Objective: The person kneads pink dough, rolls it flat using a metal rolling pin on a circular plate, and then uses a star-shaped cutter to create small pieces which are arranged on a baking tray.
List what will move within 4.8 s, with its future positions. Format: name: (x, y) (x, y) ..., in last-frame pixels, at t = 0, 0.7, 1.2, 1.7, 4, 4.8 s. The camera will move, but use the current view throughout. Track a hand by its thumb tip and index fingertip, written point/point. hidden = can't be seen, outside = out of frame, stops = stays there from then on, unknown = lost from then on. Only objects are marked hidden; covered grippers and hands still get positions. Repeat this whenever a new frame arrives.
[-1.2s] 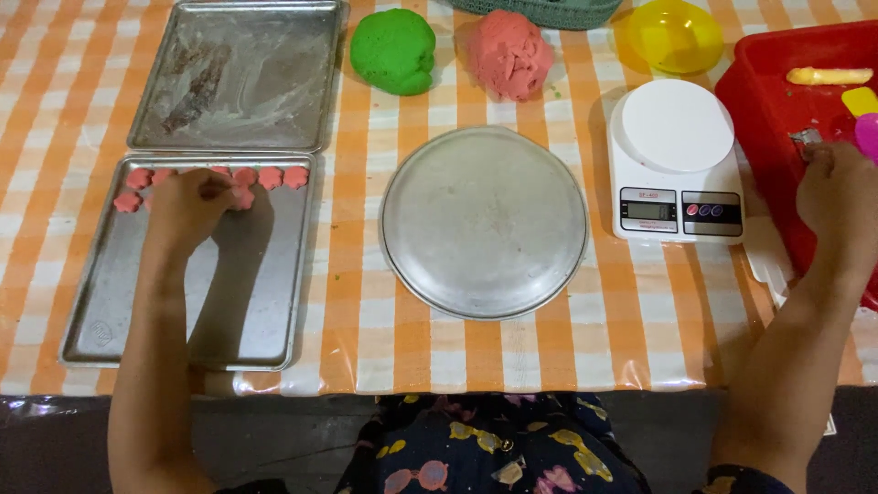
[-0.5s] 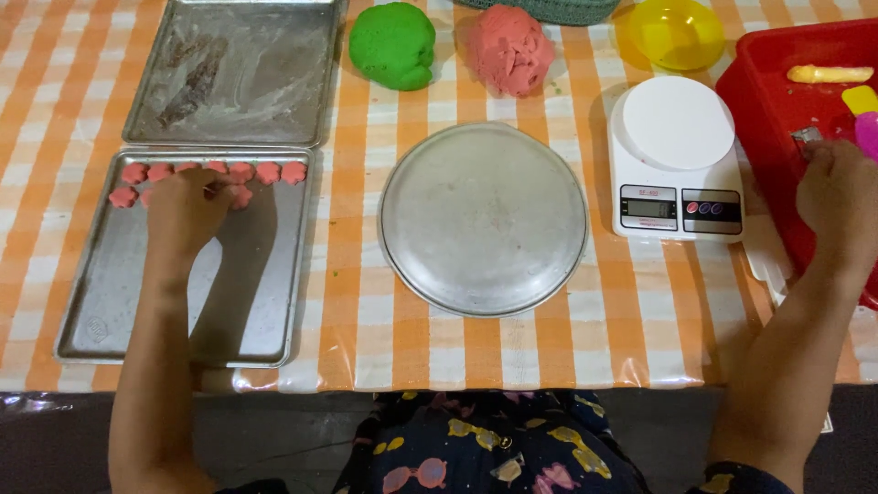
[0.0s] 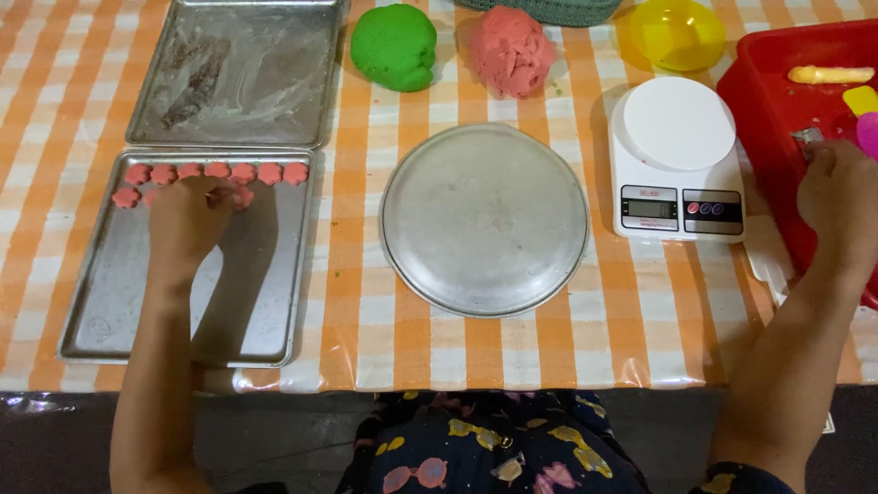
large pink dough ball: (512, 52) (512, 52) (508, 44) (546, 36) (546, 36) (508, 52)
white plastic spatula: (778, 280) (778, 280) (778, 280) (778, 280) (778, 280) (818, 290)
left hand: (227, 197)/(244, 196) (506, 125)/(520, 81) (533, 50)/(547, 42) (592, 20)/(616, 48) outside (463, 57)/(484, 51)
right hand: (825, 145)/(805, 151) (827, 147)/(801, 175) (833, 139)/(843, 122) (593, 65)/outside (841, 272)/(849, 233) (834, 375)/(844, 355)

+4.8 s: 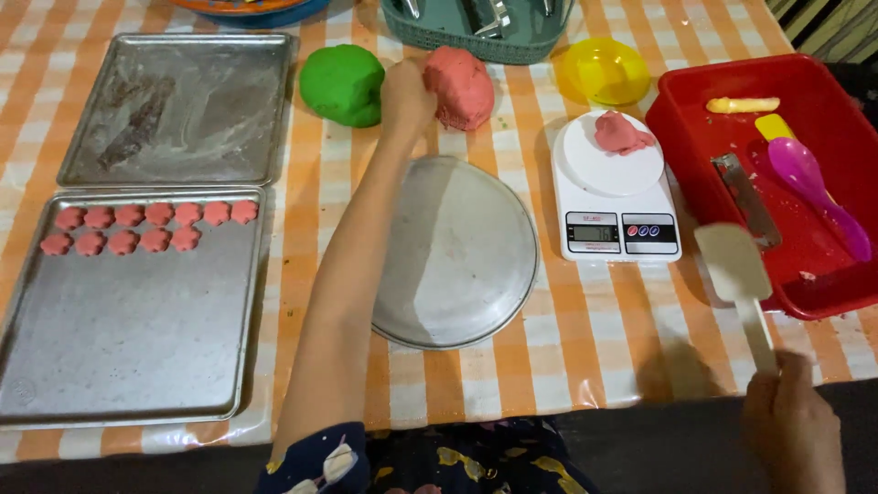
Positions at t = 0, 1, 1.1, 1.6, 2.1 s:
white plastic spatula: (748, 302) (522, 89) (522, 88) (517, 94) (489, 108)
left hand: (414, 92)/(434, 86) (451, 113)/(442, 76) (460, 118)/(439, 70) (447, 112)/(454, 109) (446, 121)/(470, 119)
right hand: (771, 380)/(778, 360) (551, 128)/(545, 108) (532, 108)/(541, 102) (514, 100)/(536, 88) (497, 119)/(506, 122)

